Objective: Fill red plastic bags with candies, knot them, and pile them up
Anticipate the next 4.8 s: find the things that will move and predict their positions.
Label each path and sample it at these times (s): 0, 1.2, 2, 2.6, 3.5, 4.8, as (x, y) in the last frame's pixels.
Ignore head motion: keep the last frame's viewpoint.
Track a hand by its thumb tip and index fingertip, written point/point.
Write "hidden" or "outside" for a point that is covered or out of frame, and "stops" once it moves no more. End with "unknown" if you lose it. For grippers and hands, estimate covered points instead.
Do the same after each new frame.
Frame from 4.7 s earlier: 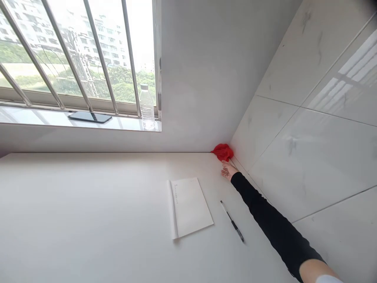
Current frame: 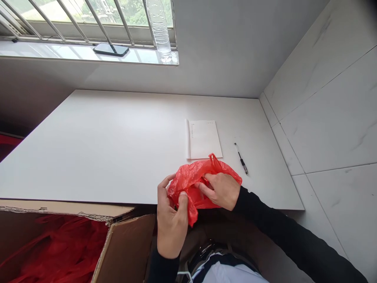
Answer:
small red plastic bag with candies: (200, 185) (198, 182) (204, 183) (207, 191) (215, 199) (209, 190)
left hand: (185, 191)/(175, 177) (185, 187)/(175, 173) (199, 208)/(189, 179) (168, 208)/(178, 192) (175, 170)/(191, 189) (193, 183)/(207, 172)
right hand: (199, 183)/(207, 187) (208, 183)/(204, 179) (228, 169)/(232, 147) (267, 165)/(260, 162) (251, 185)/(255, 182) (208, 175)/(199, 173)

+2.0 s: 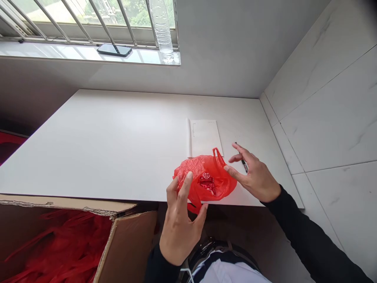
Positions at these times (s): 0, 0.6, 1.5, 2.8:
small red plastic bag with candies: (204, 179) (207, 184) (215, 191) (210, 186)
left hand: (200, 204)/(190, 175) (170, 202)/(180, 186) (177, 165)/(192, 183) (194, 179)/(208, 168)
right hand: (227, 166)/(232, 145) (265, 160)/(258, 157) (250, 179)/(253, 175) (209, 171)/(199, 169)

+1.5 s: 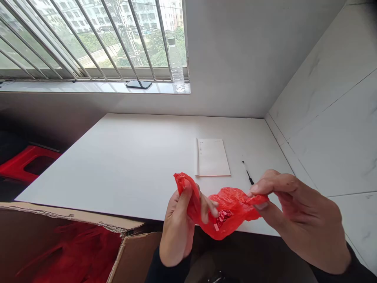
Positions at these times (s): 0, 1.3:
left hand: (189, 184)/(202, 202) (203, 198)/(216, 188)
right hand: (255, 202)/(257, 199) (218, 191)/(209, 189)

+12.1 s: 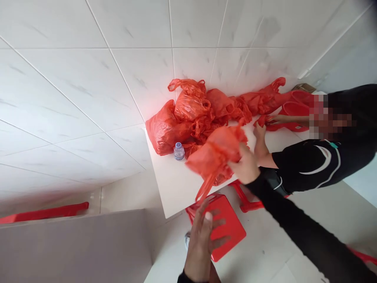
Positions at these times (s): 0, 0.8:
bunch of knotted red plastic bags: (216, 153) (199, 179)
left hand: (205, 213)/(207, 203) (213, 209)/(194, 201)
right hand: (227, 159)/(228, 147) (208, 182)/(208, 170)

